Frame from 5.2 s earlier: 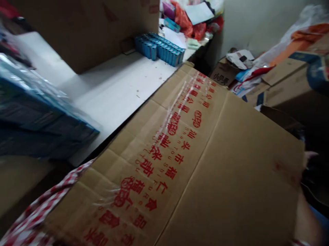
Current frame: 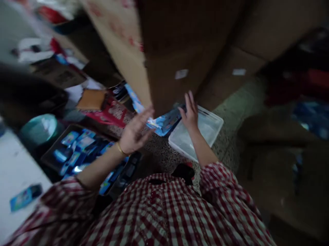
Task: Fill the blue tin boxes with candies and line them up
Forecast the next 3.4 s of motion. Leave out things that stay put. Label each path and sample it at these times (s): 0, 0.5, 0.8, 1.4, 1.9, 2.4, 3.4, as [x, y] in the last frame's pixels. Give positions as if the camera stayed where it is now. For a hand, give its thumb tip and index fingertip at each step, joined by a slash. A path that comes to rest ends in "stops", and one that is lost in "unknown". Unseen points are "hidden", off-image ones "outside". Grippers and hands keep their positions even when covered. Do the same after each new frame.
small blue candy tin: hidden [169, 207] [169, 207] [169, 207] [168, 205] [158, 201] hidden
small blue candy tin with white label: hidden hidden [190, 193] [190, 193] [191, 195] [154, 187] hidden
left hand: [155, 134]/[156, 122] [180, 195]/[175, 192] [193, 221]/[191, 219] [179, 228]/[173, 230] [172, 206]/[165, 206] [160, 201]/[158, 200] [86, 189]/[79, 193]
right hand: [181, 107]/[186, 94] [186, 152]/[183, 151] [193, 174]/[190, 173] [189, 195]/[187, 196] [188, 196]/[187, 199] [155, 188]/[156, 187] [114, 166]/[119, 165]

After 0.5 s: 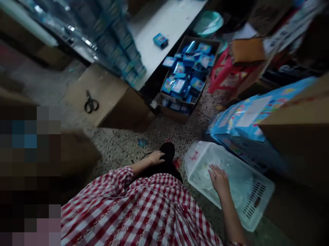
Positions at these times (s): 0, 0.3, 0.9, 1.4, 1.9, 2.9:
small blue candy tin: [142, 143] [142, 143] [142, 143] [143, 142] [148, 134] hidden
small blue candy tin with white label: hidden [150, 162] [150, 162] [149, 164] [158, 130] hidden
left hand: [164, 160]/[165, 154] [142, 169]/[142, 167] [132, 152]/[131, 148] [143, 145]/[143, 140] [149, 136]/[149, 134] [172, 76]/[167, 72]
right hand: [210, 171]/[208, 166] [180, 175]/[179, 171] [153, 163]/[152, 160] [149, 160]/[147, 159] [158, 131]/[159, 131] [187, 93]/[186, 97]

